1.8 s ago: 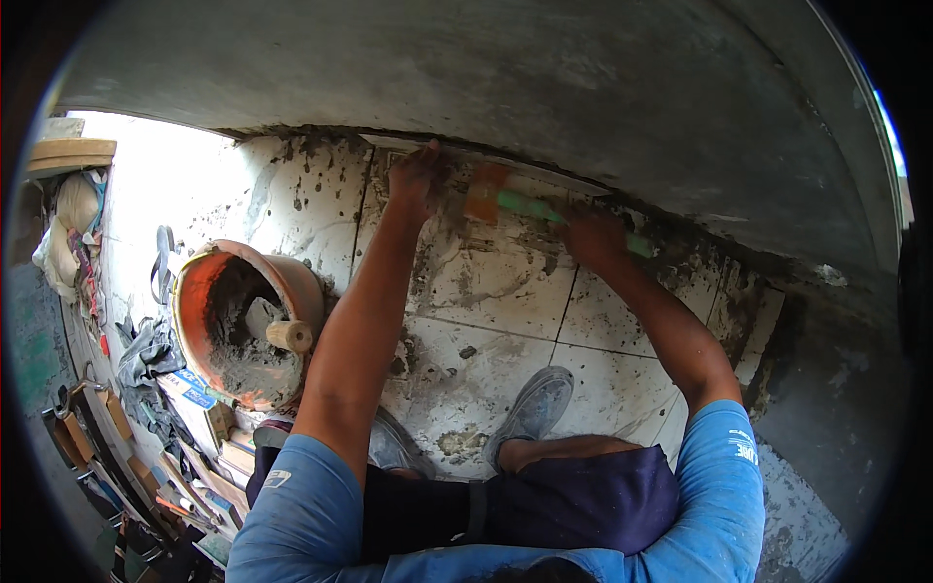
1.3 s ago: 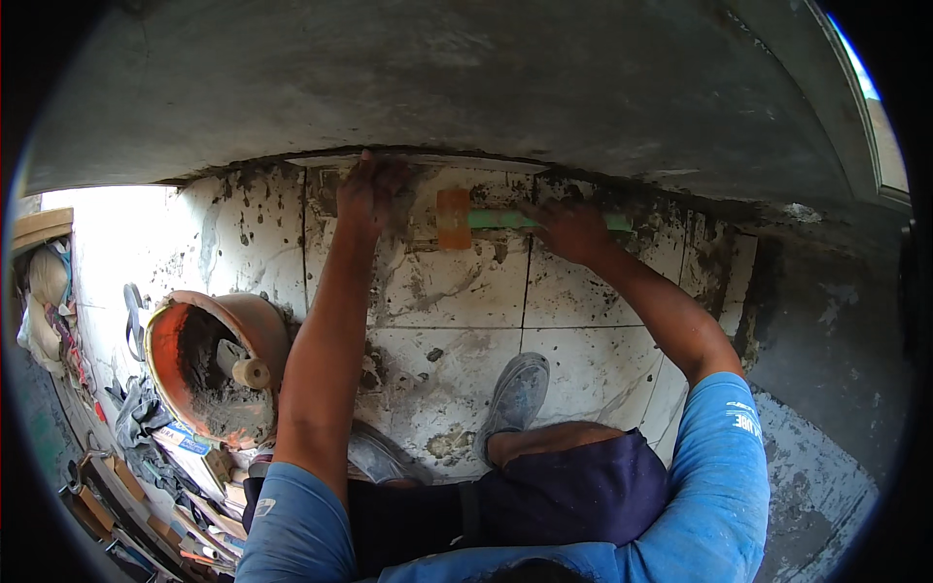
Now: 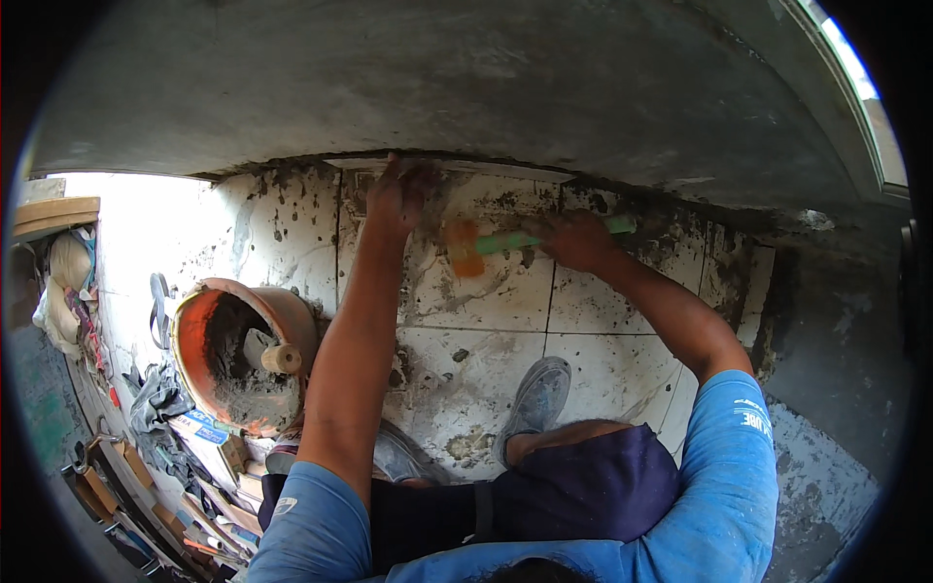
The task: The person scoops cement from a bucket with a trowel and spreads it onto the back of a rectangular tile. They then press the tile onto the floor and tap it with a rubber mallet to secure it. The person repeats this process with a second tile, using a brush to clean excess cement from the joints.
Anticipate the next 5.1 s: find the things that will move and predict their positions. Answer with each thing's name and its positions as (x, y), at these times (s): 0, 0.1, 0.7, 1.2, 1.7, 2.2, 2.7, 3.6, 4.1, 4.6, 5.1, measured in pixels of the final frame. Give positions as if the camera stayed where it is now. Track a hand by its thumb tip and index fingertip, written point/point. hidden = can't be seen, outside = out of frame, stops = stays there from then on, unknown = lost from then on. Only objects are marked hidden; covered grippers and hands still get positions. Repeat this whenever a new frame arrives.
rubber mallet with orange head and green handle: (504, 242) (519, 205) (554, 217) (454, 203) (471, 268) (486, 342) stops
notched rectangular tile with brown textured back: hidden hidden hidden hidden (243, 537) (243, 537) (271, 516) (153, 575) (283, 398) (373, 318) (348, 285)
left hand: (394, 158)/(408, 157) (396, 159)/(410, 156) (398, 160)/(410, 158) (364, 172)/(362, 166) (478, 325)/(475, 318) (245, 530)/(244, 537) (285, 522)/(297, 522) outside (250, 549)/(220, 533) (345, 381)/(335, 387) (324, 331)/(314, 338)
right hand: (539, 238)/(527, 208) (550, 232)/(542, 200) (588, 238)/(578, 206) (497, 227)/(482, 201) (519, 274)/(515, 248) (532, 335)/(528, 307) (549, 301)/(549, 270) (539, 299)/(552, 267) (536, 305)/(549, 274) (534, 309)/(545, 277) (543, 307)/(554, 276)

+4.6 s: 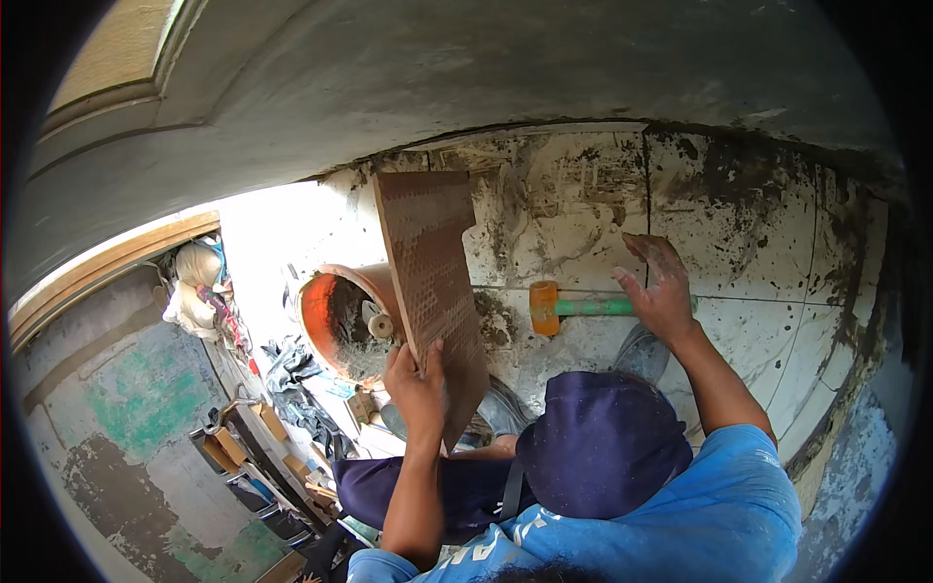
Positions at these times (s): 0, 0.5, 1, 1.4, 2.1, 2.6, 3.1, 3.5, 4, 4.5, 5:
rubber mallet with orange head and green handle: (580, 308) (580, 308) (580, 308) (580, 308) (580, 308) (580, 306) (555, 220) (544, 198) (643, 257) (706, 284) (700, 284)
notched rectangular tile with brown textured back: (434, 291) (420, 263) (410, 259) (401, 256) (396, 256) (395, 253) (393, 254) (395, 259) (438, 281) (582, 277) (643, 246)
left hand: (433, 343)/(426, 348) (419, 299)/(412, 306) (403, 293)/(392, 293) (387, 290)/(362, 268) (379, 277)/(346, 249) (378, 275)/(346, 247) (379, 273)/(346, 248) (378, 272)/(346, 247) (424, 308)/(409, 297) (559, 296)/(543, 286) (593, 280)/(577, 272)
right hand: (616, 272)/(626, 237) (629, 269)/(639, 236) (633, 261)/(644, 231) (634, 259)/(644, 227) (628, 254)/(640, 222) (609, 322)/(612, 288) (580, 241)/(583, 223) (571, 209)/(574, 198) (661, 283)/(668, 262) (710, 311)/(722, 295) (701, 311)/(714, 295)

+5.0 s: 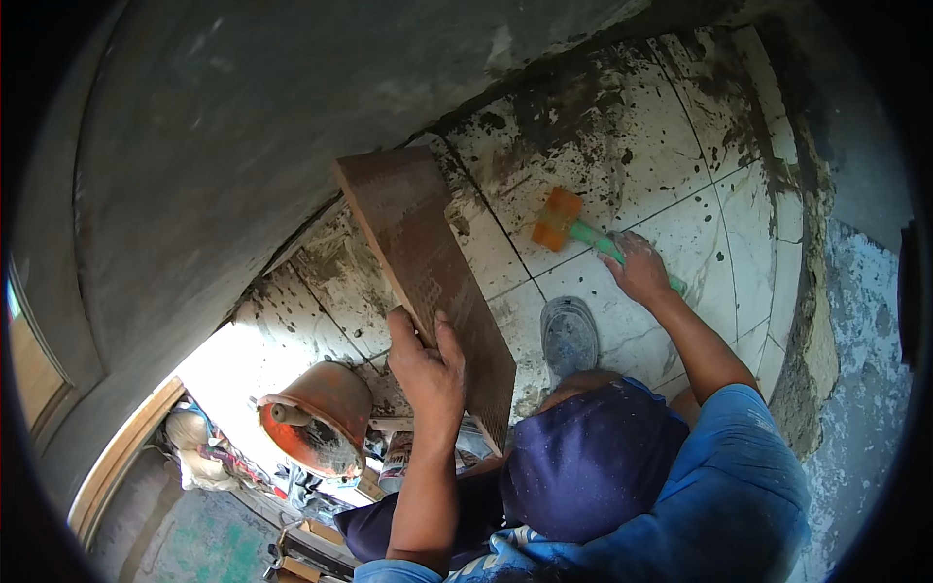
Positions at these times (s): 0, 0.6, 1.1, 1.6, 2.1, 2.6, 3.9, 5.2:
rubber mallet with orange head and green handle: (588, 235) (586, 239) (587, 239) (587, 233) (588, 231) hidden (448, 171) (462, 155)
notched rectangular tile with brown textured back: (430, 284) (429, 274) (432, 275) (431, 283) (448, 291) (491, 275) (387, 444) (385, 461)
left hand: (439, 317)/(421, 320) (438, 316)/(421, 316) (441, 313)/(422, 318) (439, 312)/(418, 316) (447, 300)/(423, 292) (520, 259)/(495, 233) (380, 479)/(368, 465) (379, 513)/(368, 495)
right hand: (606, 257)/(614, 233) (605, 261)/(613, 238) (606, 260)/(614, 238) (604, 256)/(612, 233) (603, 248)/(612, 224) (613, 245)/(622, 217) (499, 158)/(482, 131) (511, 139)/(483, 115)

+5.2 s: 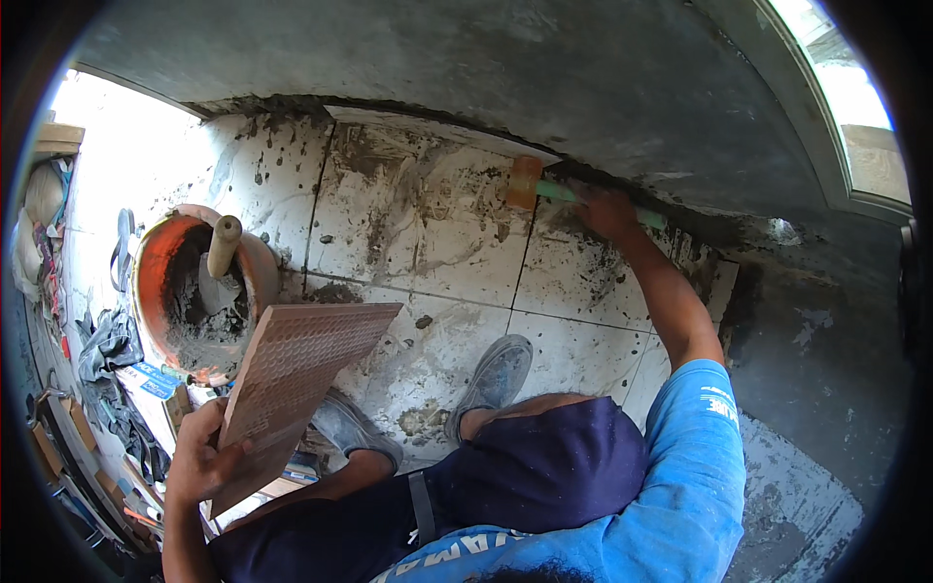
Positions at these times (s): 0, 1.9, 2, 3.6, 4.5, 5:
rubber mallet with orange head and green handle: (557, 191) (502, 195) (521, 178) (473, 276) (459, 306) (447, 336)
notched rectangular tile with brown textured back: (292, 386) (258, 406) (261, 405) (213, 523) (189, 487) (189, 487)
left hand: (243, 450)/(240, 417) (249, 468)/(241, 442) (248, 469)/(243, 439) (212, 534)/(204, 520) (166, 501)/(168, 508) (426, 270)/(416, 263)
right hand: (568, 210)/(566, 181) (524, 200)/(522, 173) (530, 201)/(529, 174) (489, 298)/(497, 268) (482, 299)/(462, 292) (453, 337)/(436, 340)

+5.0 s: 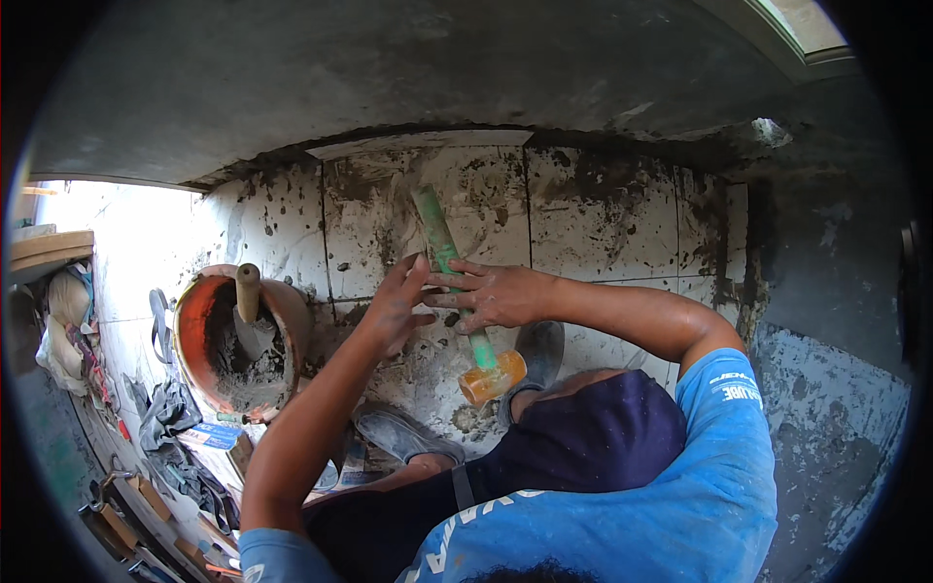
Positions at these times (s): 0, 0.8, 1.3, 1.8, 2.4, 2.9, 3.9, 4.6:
rubber mallet with orange head and green handle: (472, 324) (503, 279) (494, 273) (503, 262) (439, 248) (421, 257) (444, 247) (484, 265)
left hand: (434, 266)/(428, 264) (463, 169)/(458, 172) (394, 140)/(405, 142) (397, 143)/(410, 139) (335, 156)/(328, 150) (324, 160)/(315, 158) (377, 159)/(381, 159) (383, 148)/(394, 142)
right hand: (478, 324)/(463, 330) (522, 346)/(501, 316) (509, 333)/(491, 305) (509, 330)/(494, 304) (461, 322)/(442, 293) (447, 332)/(424, 301) (465, 323)/(446, 290) (491, 337)/(476, 302)

